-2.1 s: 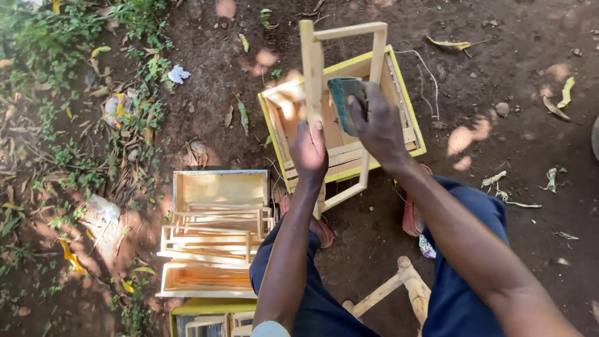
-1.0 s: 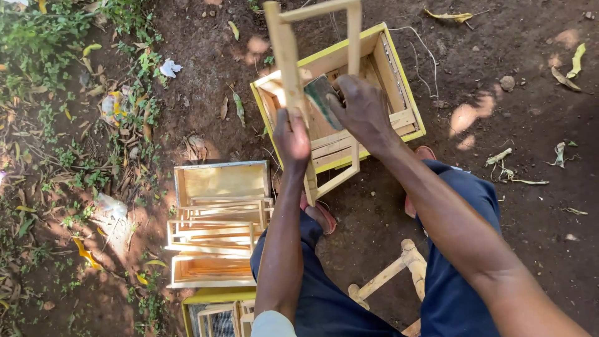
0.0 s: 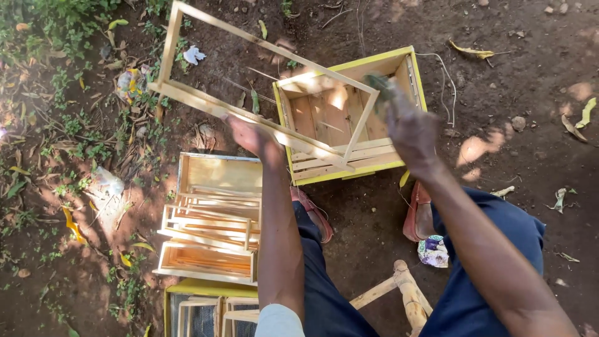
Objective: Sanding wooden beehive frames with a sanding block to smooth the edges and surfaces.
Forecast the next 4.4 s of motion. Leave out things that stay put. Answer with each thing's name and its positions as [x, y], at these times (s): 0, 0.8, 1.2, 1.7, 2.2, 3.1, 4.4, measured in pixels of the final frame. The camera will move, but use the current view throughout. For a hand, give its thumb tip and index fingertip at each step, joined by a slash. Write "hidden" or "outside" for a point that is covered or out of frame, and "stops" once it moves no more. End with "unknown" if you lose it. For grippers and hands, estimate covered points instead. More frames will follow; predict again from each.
green sanding block: [380, 92] [341, 143] [358, 86] [319, 155] [353, 160] [315, 201] [304, 213]
wooden beehive frame: [265, 91] [230, 99] [257, 103] [238, 111] [210, 136] [214, 152] [196, 151]
left hand: [220, 120]/[241, 114] [201, 134]/[204, 133] [229, 135]/[240, 130] [212, 139]/[227, 129] [208, 129]/[224, 122] [200, 123]/[224, 121] [216, 124]/[238, 120]
right hand: [383, 101]/[387, 96] [346, 155]/[350, 153] [365, 108]/[366, 92] [338, 161]/[321, 154] [365, 158]/[357, 150] [321, 210]/[309, 187] [317, 227]/[305, 207]

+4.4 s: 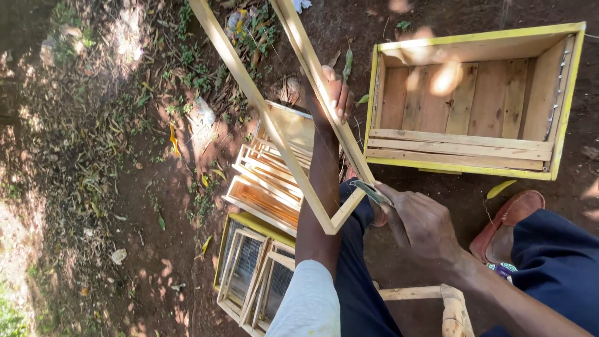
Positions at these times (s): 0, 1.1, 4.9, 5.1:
green sanding block: [373, 194] [507, 128] outside outside
wooden beehive frame: [285, 103] [418, 113] [246, 244] [246, 244]
left hand: [311, 80]/[333, 80] [399, 74]/[410, 109] [242, 267]/[241, 276] [239, 238]/[238, 237]
right hand: [382, 212]/[376, 188] [529, 111]/[511, 110] outside outside

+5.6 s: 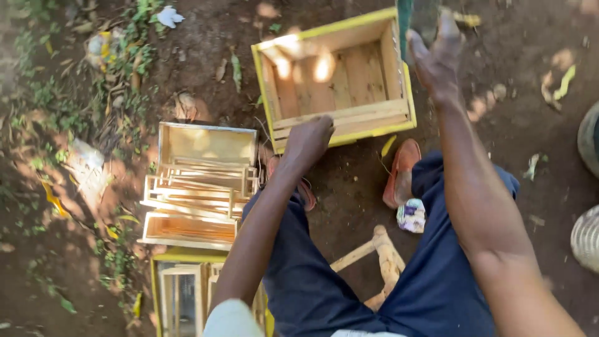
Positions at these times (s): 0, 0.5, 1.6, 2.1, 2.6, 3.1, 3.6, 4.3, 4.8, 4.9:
green sanding block: [417, 21] [480, 23] [457, 9] [424, 23] [333, 79] [359, 45] [541, 26] [380, 135] outside outside
wooden beehive frame: [339, 114] [335, 115] [339, 76] [262, 34] [261, 45] [311, 50] [235, 27] [246, 47] [111, 120] [76, 160]
left hand: [332, 128]/[322, 134] [344, 114]/[337, 114] [334, 77]/[326, 80] [236, 70]/[246, 79] [231, 64]/[244, 73] [280, 65]/[286, 79] [208, 58]/[217, 67] [238, 64]/[243, 79] [124, 197]/[113, 187] [117, 190]/[65, 234]
right hand: [411, 30]/[423, 24] [473, 15]/outside [450, 13]/[465, 11] [419, 26]/[420, 16] [331, 83]/[331, 79] [362, 50]/[365, 32] [556, 15]/[598, 8] [377, 135]/[380, 130] [494, 140]/[522, 119] [476, 174]/[487, 154]

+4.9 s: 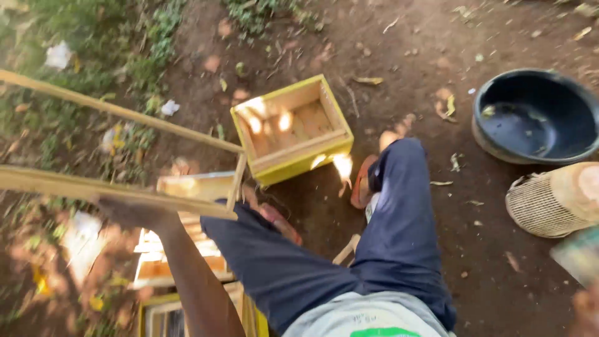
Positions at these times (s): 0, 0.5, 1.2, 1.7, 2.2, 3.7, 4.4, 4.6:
green sanding block: [577, 255] [515, 221] [510, 230] [512, 230] [504, 226] [381, 209] [321, 167] [307, 191]
wooden beehive frame: [112, 150] [104, 157] [108, 151] [110, 151] [111, 155] [124, 140] [189, 104] [202, 95]
left hand: [131, 181]/[94, 200] [97, 211]/[103, 195] [113, 201]/[136, 205] [115, 199]/[138, 208] [116, 200]/[139, 210] [127, 184]/[148, 191] [199, 138]/[203, 141] [201, 107]/[210, 118]
right hand: [385, 154]/[390, 144] [526, 213]/[538, 245] [519, 221]/[517, 227] [521, 220]/[532, 251] [513, 217]/[520, 244] [382, 197]/[373, 189] [317, 161]/[317, 162] [302, 185]/[300, 188]

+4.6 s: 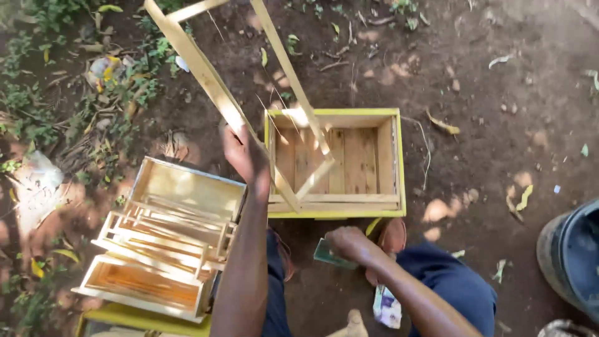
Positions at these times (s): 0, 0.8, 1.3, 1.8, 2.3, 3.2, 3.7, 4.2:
green sanding block: [334, 254] [370, 209] [372, 206] [366, 210] [365, 209] [376, 146] [356, 152] [351, 162]
wooden beehive frame: [245, 98] [239, 117] [228, 132] [213, 117] [214, 109] [261, 107] [322, 122] [305, 123]
left hand: [238, 119]/[246, 135] [212, 124]/[221, 138] [189, 130]/[204, 144] [186, 126]/[202, 139] [192, 123]/[207, 137] [229, 123]/[242, 132] [291, 137]/[289, 147] [288, 136]/[286, 148]
right hand: [331, 245]/[327, 243] [371, 206]/[371, 201] [370, 203]/[382, 205] [363, 206]/[367, 199] [363, 207]/[366, 197] [369, 152]/[374, 144] [364, 150]/[354, 150] [356, 159]/[354, 156]

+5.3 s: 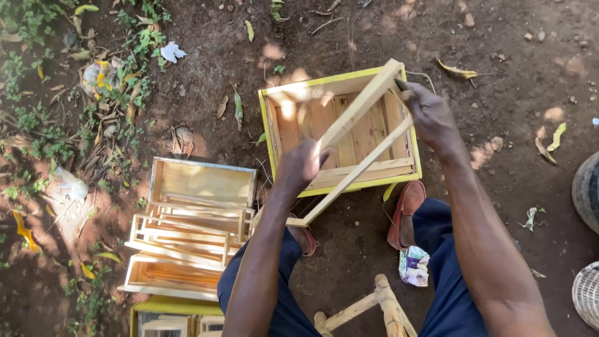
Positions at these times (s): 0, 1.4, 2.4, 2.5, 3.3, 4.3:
green sanding block: [401, 89] [348, 114] [321, 148] [340, 125] [392, 100] [382, 104]
wooden beehive frame: [335, 150] [310, 156] [310, 162] [310, 159] [329, 154] [301, 130]
left hand: [336, 156]/[316, 160] [319, 162]/[307, 156] [319, 159]/[305, 155] [320, 158]/[301, 156] [318, 157]/[301, 159] [292, 133]/[278, 147]
right hand: [404, 96]/[397, 87] [355, 124]/[345, 113] [336, 148]/[315, 141] [358, 119]/[340, 111] [394, 111]/[380, 88] [387, 104]/[390, 82]

